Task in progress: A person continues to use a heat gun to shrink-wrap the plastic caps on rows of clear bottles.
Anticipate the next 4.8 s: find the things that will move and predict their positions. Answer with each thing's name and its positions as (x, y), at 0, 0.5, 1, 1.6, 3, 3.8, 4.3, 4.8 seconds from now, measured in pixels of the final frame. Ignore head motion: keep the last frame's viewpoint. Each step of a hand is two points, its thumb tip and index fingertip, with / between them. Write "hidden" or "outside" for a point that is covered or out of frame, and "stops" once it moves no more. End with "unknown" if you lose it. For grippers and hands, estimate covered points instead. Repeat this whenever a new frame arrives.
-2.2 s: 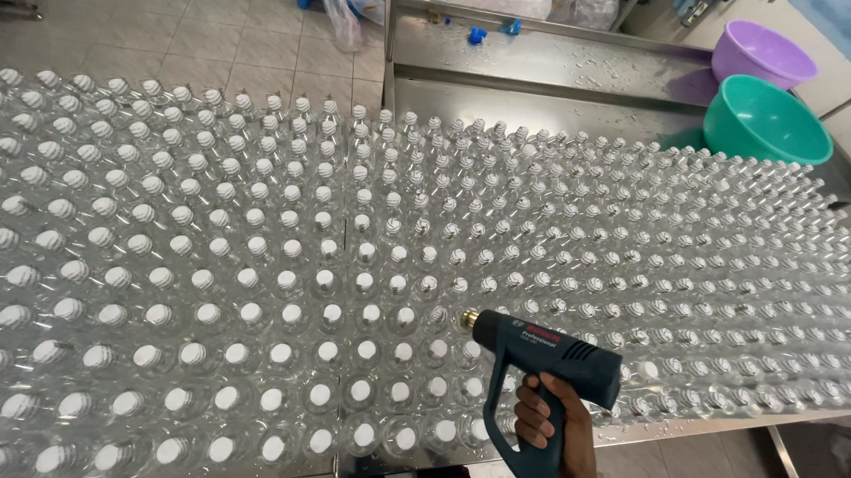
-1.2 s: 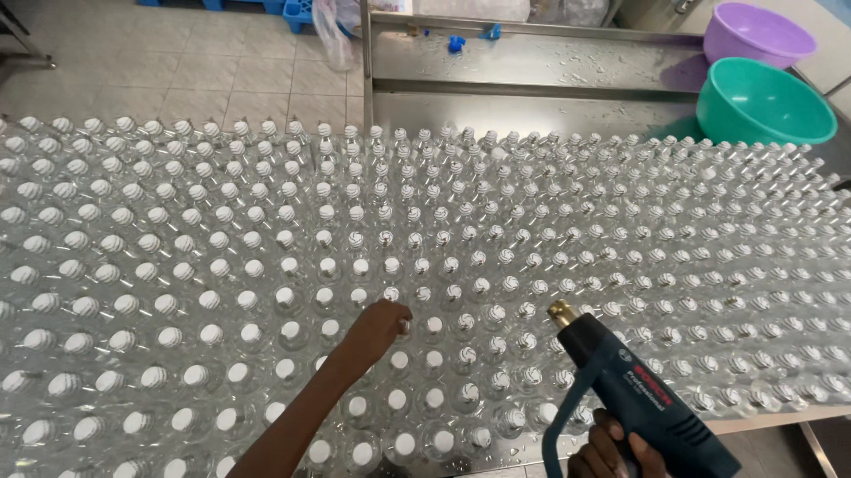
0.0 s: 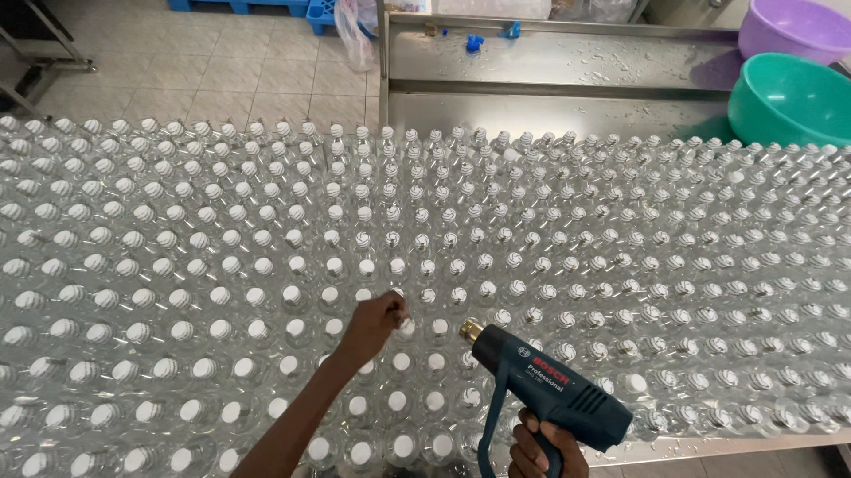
dark blue Bosch heat gun: (543, 385) (564, 375) (527, 381) (585, 383) (587, 380) (658, 423) (614, 421) outside
left hand: (400, 316)/(401, 321) (280, 424)/(266, 426) (313, 460)/(327, 442) (459, 280)/(476, 264) (506, 244)/(497, 217) (543, 270)/(542, 239) (548, 291)/(535, 264) (535, 259)/(513, 230)
right hand: (544, 431)/(536, 437) (565, 415)/(555, 418) (535, 416)/(522, 419) (592, 417)/(573, 420) (586, 415)/(573, 420) (655, 468)/(646, 475) (628, 466)/(614, 471) outside

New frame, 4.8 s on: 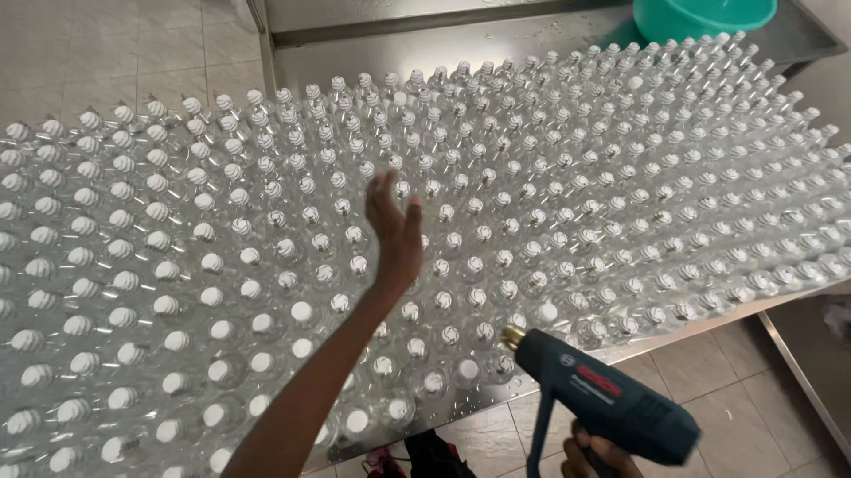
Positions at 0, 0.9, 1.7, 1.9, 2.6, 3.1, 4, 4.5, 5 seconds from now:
dark blue Bosch heat gun: (594, 394) (541, 433) (629, 472) (565, 461) (603, 459) (594, 454) (573, 443) (494, 394) (455, 401)
left hand: (414, 211)/(395, 182) (403, 351)/(391, 310) (484, 326)/(474, 292) (417, 290)/(393, 249) (487, 329)/(470, 288) (377, 354)/(362, 310) (375, 357)/(332, 301) (330, 351)/(298, 308) (312, 347)/(293, 309)
right hand: (580, 441)/(574, 446) outside outside outside outside unknown

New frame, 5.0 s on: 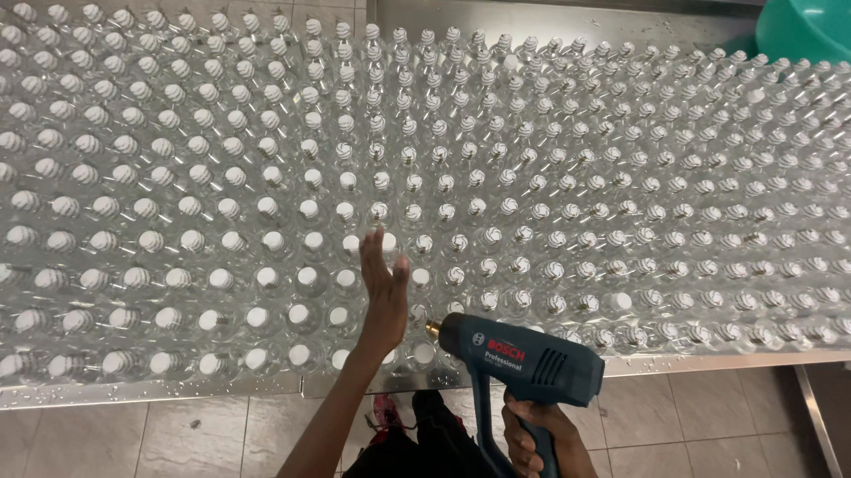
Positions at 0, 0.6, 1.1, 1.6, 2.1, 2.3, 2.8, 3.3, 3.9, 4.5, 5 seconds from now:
dark blue Bosch heat gun: (511, 361) (603, 375) (550, 377) (514, 320) (549, 320) (583, 307) (513, 277) (580, 292) (542, 275) (521, 254) (586, 289)
left hand: (402, 271)/(382, 236) (478, 298)/(446, 242) (462, 271)/(426, 221) (397, 221)/(362, 178) (446, 229)/(411, 189) (460, 235)/(430, 190) (417, 183)/(383, 158) (467, 207)/(439, 162) (457, 199)/(429, 159) (432, 141)/(400, 108) (492, 180)/(475, 139)
right hand: (517, 407)/(517, 416) (598, 424)/(595, 429) (555, 423)/(540, 417) (509, 364)/(516, 382) (547, 366)/(552, 382) (581, 354)/(577, 365) (517, 316)/(517, 329) (577, 333)/(570, 339) (533, 314)/(543, 344) (515, 294)/(523, 310) (576, 330)/(574, 339)

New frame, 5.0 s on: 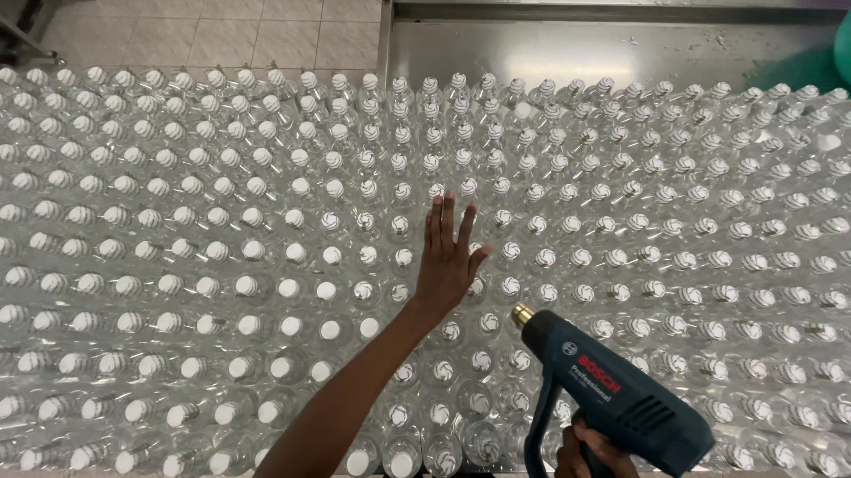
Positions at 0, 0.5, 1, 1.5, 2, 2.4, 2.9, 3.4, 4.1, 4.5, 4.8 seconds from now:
dark blue Bosch heat gun: (601, 385) (562, 360) (558, 351) (611, 368) (519, 301) (533, 324) (556, 343) (481, 307) (555, 338) (453, 299) (450, 284)
left hand: (493, 257)/(475, 212) (483, 219)/(458, 183) (483, 224)/(469, 193) (426, 162)/(390, 110) (357, 219)/(337, 188) (450, 204)/(434, 172) (345, 114)/(342, 82) (371, 181)/(365, 156) (371, 126)/(357, 87) (306, 171)/(303, 154) (332, 187)/(327, 167)
right hand: (586, 436)/(583, 446) (551, 409)/(557, 430) (547, 398)/(552, 426) (598, 419)/(587, 420) (518, 344)/(510, 352) (525, 373)/(514, 377) (541, 391)/(540, 399) (475, 354)/(482, 374) (536, 387)/(538, 402) (451, 347)/(452, 358) (442, 328)/(447, 351)

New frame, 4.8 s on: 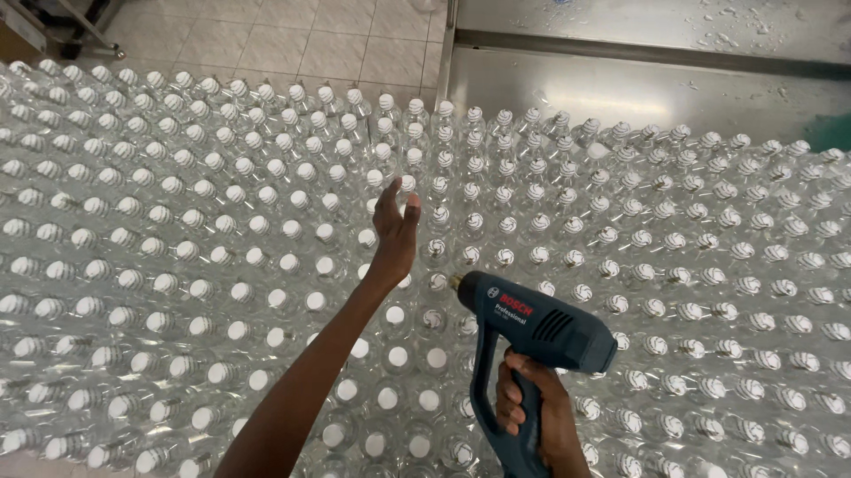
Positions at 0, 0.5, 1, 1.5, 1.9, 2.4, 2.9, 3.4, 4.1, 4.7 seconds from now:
dark blue Bosch heat gun: (525, 321) (577, 348) (508, 326) (485, 319) (533, 347) (462, 306) (446, 293) (486, 323) (475, 337) (448, 352)
left hand: (412, 212)/(402, 189) (484, 235)/(474, 200) (354, 161)/(333, 129) (388, 213)/(380, 187) (446, 230)/(432, 193) (271, 146)/(272, 125) (304, 191)/(310, 171) (409, 216)/(393, 182) (229, 222)/(229, 177) (355, 274)/(349, 244)
right hand: (514, 366)/(519, 391) (559, 398)/(565, 420) (498, 370)/(504, 404) (480, 368)/(487, 390) (517, 397)/(527, 428) (455, 348)/(461, 385) (445, 336)/(446, 354) (472, 366)/(481, 402) (475, 381)/(469, 393) (443, 398)/(449, 424)

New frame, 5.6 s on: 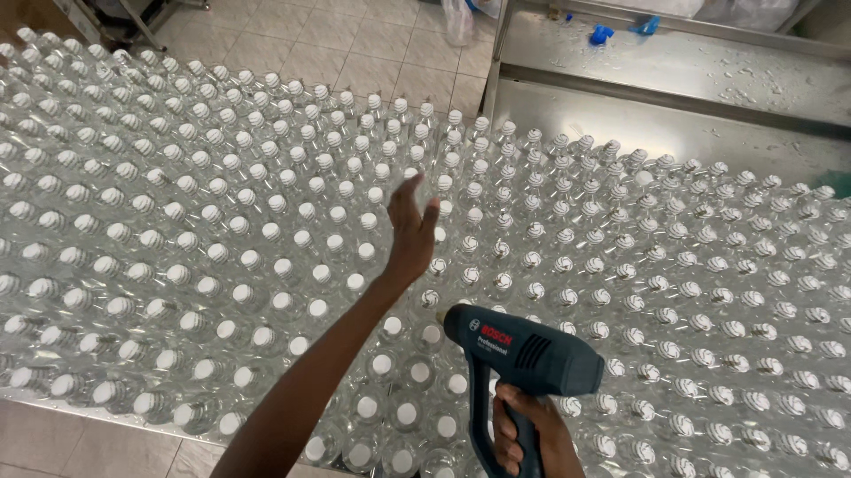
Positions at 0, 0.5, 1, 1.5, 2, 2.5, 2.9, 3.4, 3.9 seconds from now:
dark blue Bosch heat gun: (512, 349) (552, 359) (584, 377) (575, 414) (560, 404) outside (592, 465) (582, 470) hidden
left hand: (435, 209)/(425, 183) (439, 201)/(432, 175) (502, 264)/(494, 236) (453, 202)/(438, 166) (472, 301)/(463, 270) (521, 294)/(515, 257) (503, 294)/(496, 255) (520, 328)/(508, 290) (547, 311)/(550, 271)
right hand: (501, 393)/(510, 436) (559, 397)/(546, 408) (580, 421)/(571, 427) (576, 462)/(568, 472) (569, 450)/(557, 459) outside outside outside unknown

